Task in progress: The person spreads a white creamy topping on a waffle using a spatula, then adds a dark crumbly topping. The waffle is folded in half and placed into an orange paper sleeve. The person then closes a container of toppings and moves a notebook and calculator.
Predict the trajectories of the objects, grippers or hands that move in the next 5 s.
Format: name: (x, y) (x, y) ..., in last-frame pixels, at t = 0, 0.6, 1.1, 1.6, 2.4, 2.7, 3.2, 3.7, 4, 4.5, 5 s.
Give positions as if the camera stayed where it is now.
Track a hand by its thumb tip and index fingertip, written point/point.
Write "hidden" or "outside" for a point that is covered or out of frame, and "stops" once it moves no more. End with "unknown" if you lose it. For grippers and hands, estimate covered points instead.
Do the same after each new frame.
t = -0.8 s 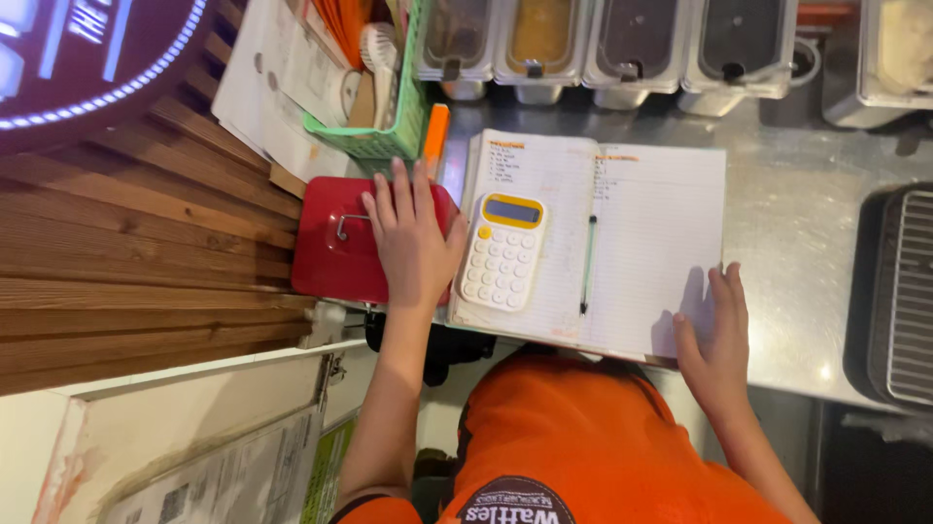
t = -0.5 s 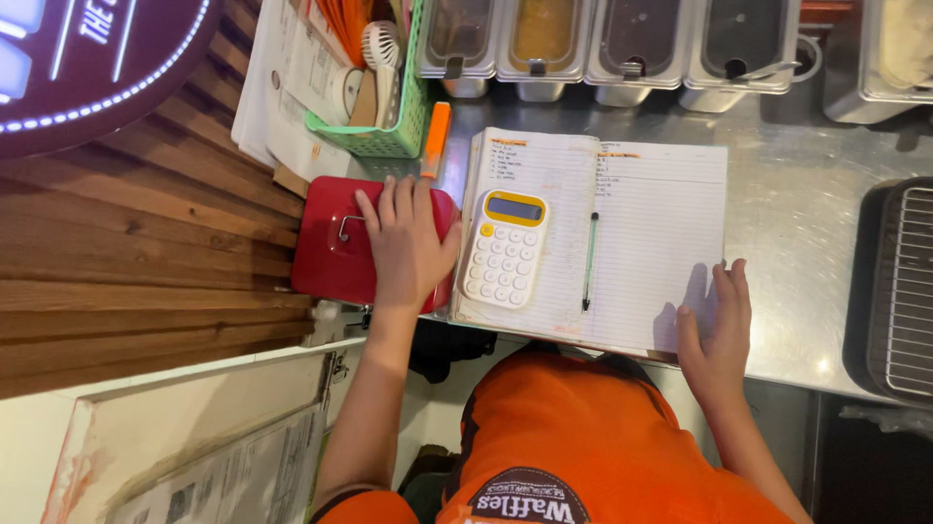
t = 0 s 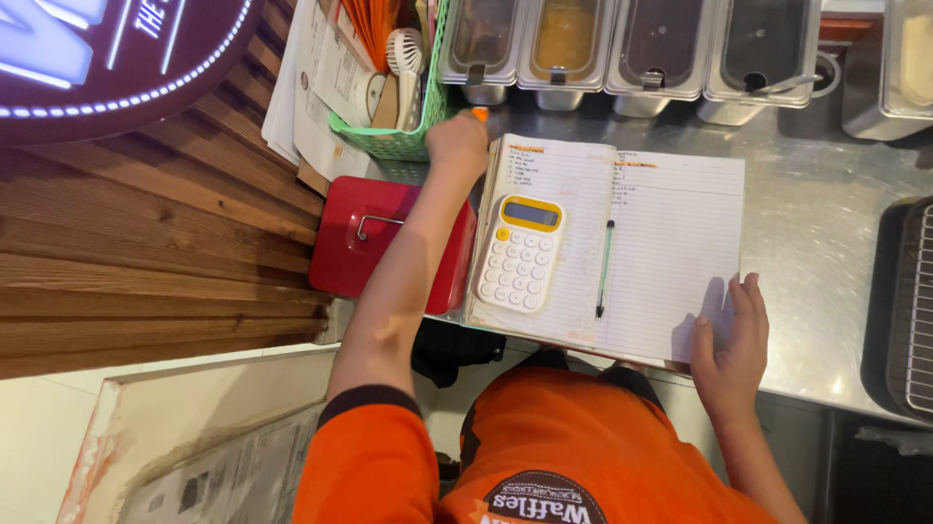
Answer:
white and yellow calculator: (520, 253) (520, 253) (520, 253) (520, 253) (520, 253) (520, 253) (520, 253) (520, 255) (523, 253) (479, 237) (386, 247)
left hand: (479, 139)/(466, 129) (420, 96)/(410, 83) (621, 285)/(621, 261) (622, 283)/(620, 262) (637, 290)/(633, 258) (645, 287)/(637, 257) (570, 273)/(543, 233) (559, 272)/(516, 234) (563, 260)/(521, 212) (522, 243)/(472, 193) (421, 239)/(382, 207)
right hand: (705, 319)/(734, 283) (713, 322)/(738, 287) (702, 334)/(723, 289) (633, 312)/(628, 263) (744, 189)/(753, 150) (798, 355)/(831, 311) (810, 381)/(803, 379) (736, 327)/(734, 288) (720, 325)/(736, 282) (703, 329)/(732, 276) (705, 327)/(729, 275)

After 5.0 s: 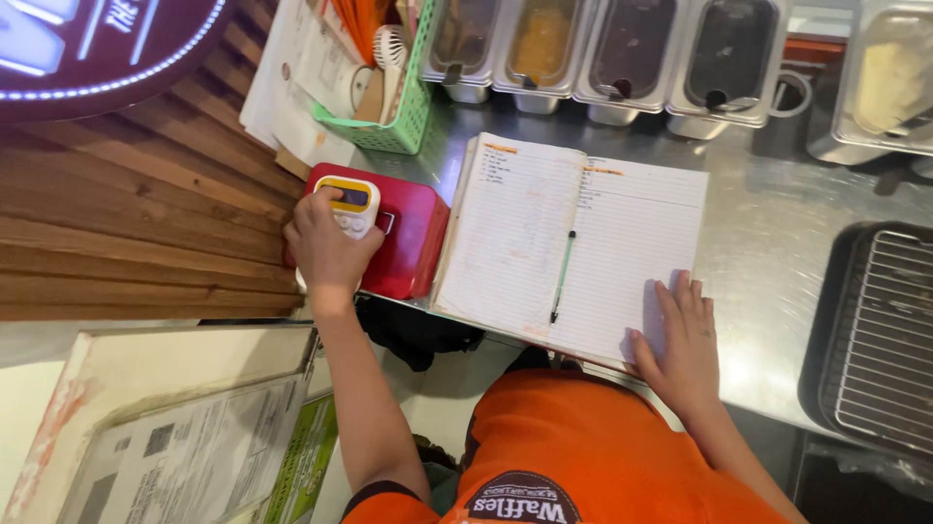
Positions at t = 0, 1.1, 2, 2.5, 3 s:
left hand: (374, 228)/(335, 194) (614, 313)/(604, 266) stops
right hand: (635, 334)/(661, 286) (632, 316)/(654, 273) stops

